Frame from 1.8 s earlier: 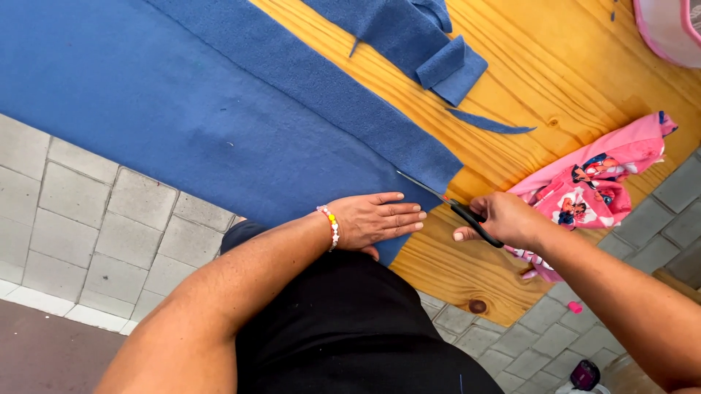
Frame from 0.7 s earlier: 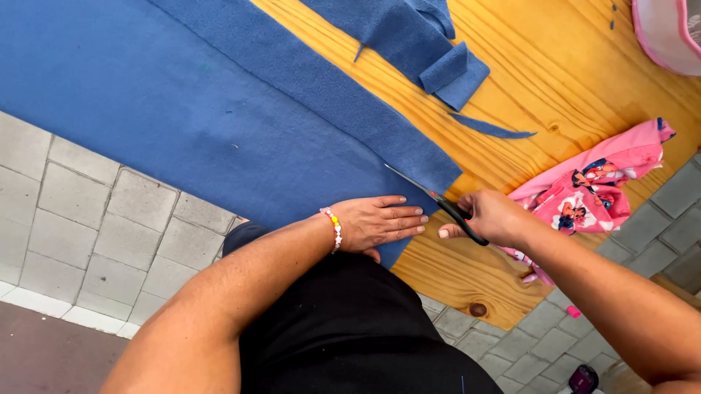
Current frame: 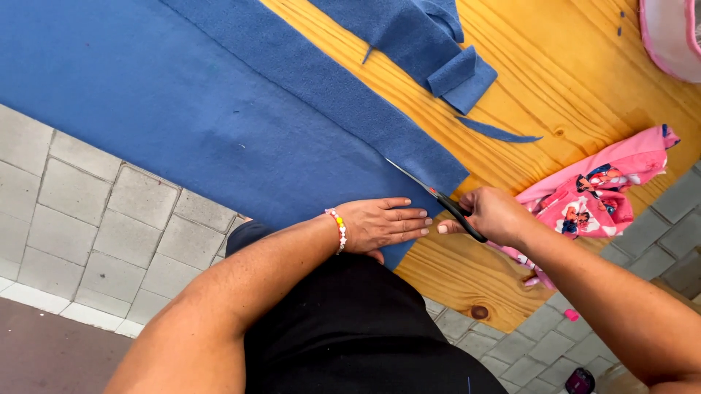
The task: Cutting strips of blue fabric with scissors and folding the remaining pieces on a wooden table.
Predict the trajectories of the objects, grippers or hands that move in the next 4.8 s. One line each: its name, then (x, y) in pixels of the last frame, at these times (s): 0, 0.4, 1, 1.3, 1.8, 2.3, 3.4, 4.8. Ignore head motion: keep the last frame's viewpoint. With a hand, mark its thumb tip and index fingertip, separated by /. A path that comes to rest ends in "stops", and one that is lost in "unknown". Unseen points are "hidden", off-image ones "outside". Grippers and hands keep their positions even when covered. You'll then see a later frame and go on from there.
black and red scissors: (440, 197) (436, 195) (428, 191) (425, 186) (425, 176) (418, 169) (398, 154) (362, 132)
left hand: (382, 269)/(426, 230) (384, 270)/(427, 231) (384, 273)/(428, 231) (385, 273)/(430, 232) (383, 273)/(432, 230) (383, 271)/(431, 230) (407, 257)/(437, 229) (412, 237)/(439, 231)
right hand: (440, 231)/(468, 226) (433, 228)/(462, 223) (433, 224)/(455, 216) (425, 219)/(455, 216) (424, 212)/(445, 209) (420, 206)/(439, 202) (399, 189)/(426, 189) (366, 170)/(395, 169)

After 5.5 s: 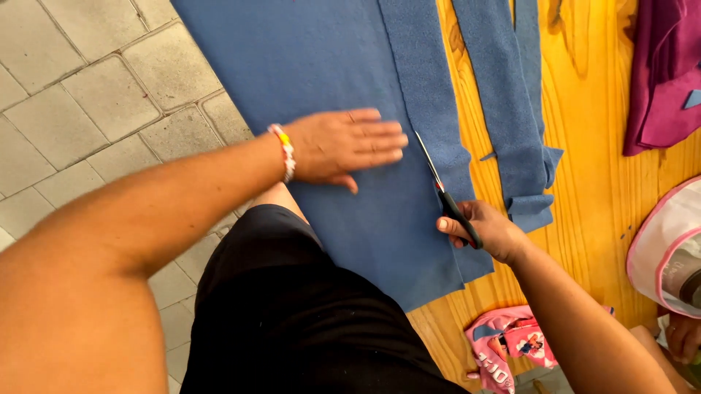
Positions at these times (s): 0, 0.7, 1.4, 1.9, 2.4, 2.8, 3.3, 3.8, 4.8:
black and red scissors: (441, 192) (435, 180) (431, 167) (429, 170) (426, 165) (425, 158) (420, 142) (416, 128) (405, 80)
left hand: (356, 194)/(400, 155) (326, 167)/(370, 104) (327, 164)/(370, 101) (321, 167)/(366, 102) stops
right hand: (434, 226)/(453, 234) (424, 211)/(453, 222) (421, 199)/(448, 217) (419, 205)/(439, 212) (409, 197)/(428, 204) (408, 189)/(428, 196) (401, 173)/(421, 184) (398, 162)/(420, 173) (392, 113)/(425, 135)

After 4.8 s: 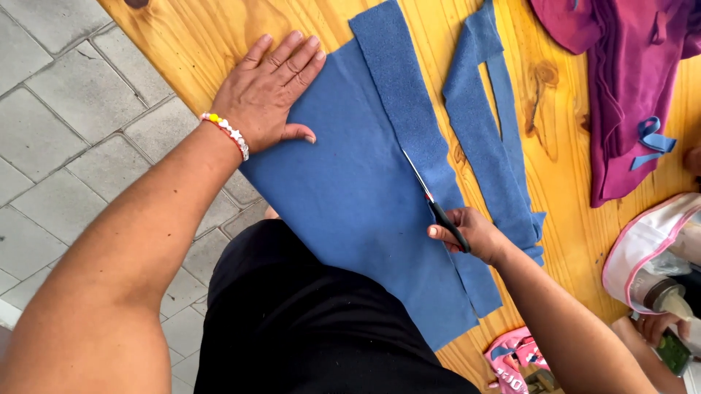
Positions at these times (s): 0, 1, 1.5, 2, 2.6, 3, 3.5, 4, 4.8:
black and red scissors: (430, 201) (424, 186) (419, 176) (415, 166) (408, 151) (405, 143) (399, 129) (397, 119) (392, 106)
right hand: (425, 231)/(452, 243) (418, 214)/(446, 228) (411, 205)/(438, 220) (409, 195)/(435, 211) (400, 181)/(424, 197) (397, 174)/(418, 188) (392, 160)/(410, 175) (391, 152)/(413, 166) (390, 140)/(416, 156)

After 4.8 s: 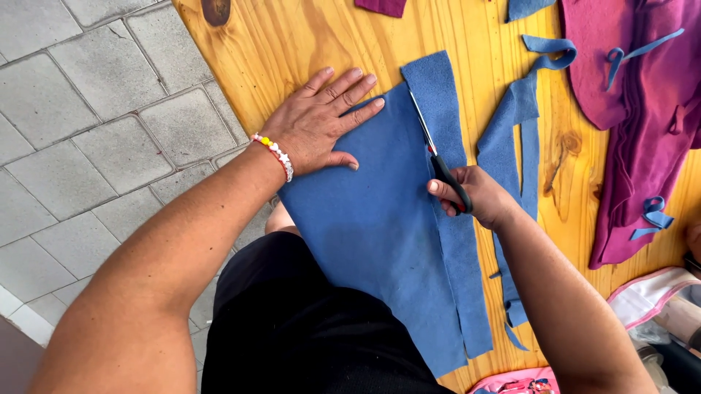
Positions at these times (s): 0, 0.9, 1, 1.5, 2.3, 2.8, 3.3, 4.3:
black and red scissors: (433, 153) (429, 136) (427, 133) (420, 114) (422, 318) (421, 299) stops
wide blue fabric strip: (456, 224) (456, 224) (456, 224) (456, 224) (453, 239) (506, 305) (488, 258) (563, 297)
wide blue fabric strip: (499, 175) (499, 175) (499, 175) (499, 175) (499, 175) (499, 175) (499, 175) (576, 369)
left hand: (360, 166)/(383, 101) (359, 170)/(384, 100) (358, 170)/(384, 100) (359, 171)/(384, 101) (416, 75)/(405, 49) (478, 154)/(471, 154) (439, 64)/(451, 23) (504, 331)/(541, 333)
right hand: (426, 185)/(447, 204) (419, 168)/(440, 182) (419, 166)/(436, 179) (411, 147)/(427, 162) (420, 348)/(429, 340) (468, 336)/(485, 349) (491, 335)/(511, 343) (537, 345)/(544, 348)

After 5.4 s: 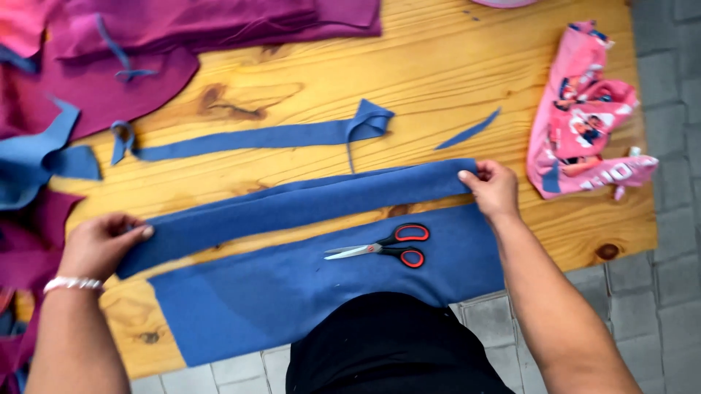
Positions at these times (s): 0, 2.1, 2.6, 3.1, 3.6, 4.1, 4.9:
black and red scissors: (379, 248) (379, 248) (379, 248) (379, 248) (370, 237) (453, 215) (571, 182)
large blue fabric piece: (323, 279) (323, 279) (323, 279) (323, 279) (323, 270) (377, 279) (377, 231)
wide blue fabric strip: (307, 210) (271, 259) outside outside hidden hidden hidden
wide blue fabric strip: (307, 199) (274, 231) outside outside hidden hidden hidden
left hand: (150, 232)/(144, 233) (280, 272)/(280, 227) outside outside (238, 292)/(228, 283) (368, 275)/(362, 282) (427, 213)/(414, 192)

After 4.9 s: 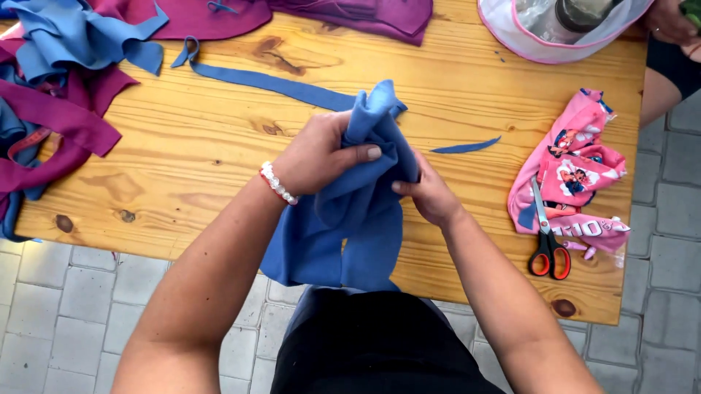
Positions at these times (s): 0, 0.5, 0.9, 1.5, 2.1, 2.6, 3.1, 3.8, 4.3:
large blue fabric piece: (350, 197) (321, 171) (305, 173) (236, 23) (321, 207) (372, 220) (414, 214) (440, 267) (422, 203)
left hand: (381, 144)/(379, 128) (237, 142)/(201, 122) (200, 150)/(194, 150) outside (176, 223)/(145, 219) (318, 229)/(314, 213) (341, 223)/(320, 207) (331, 255)/(333, 249) (335, 147)/(337, 129)
right hand: (386, 191)/(395, 152) (451, 177)/(456, 184) (459, 193)/(467, 169) (599, 133)/(621, 98) (457, 259)/(495, 259) (444, 253)/(467, 243) (469, 233)/(466, 234) (539, 296)/(544, 258) (427, 241)/(440, 218)

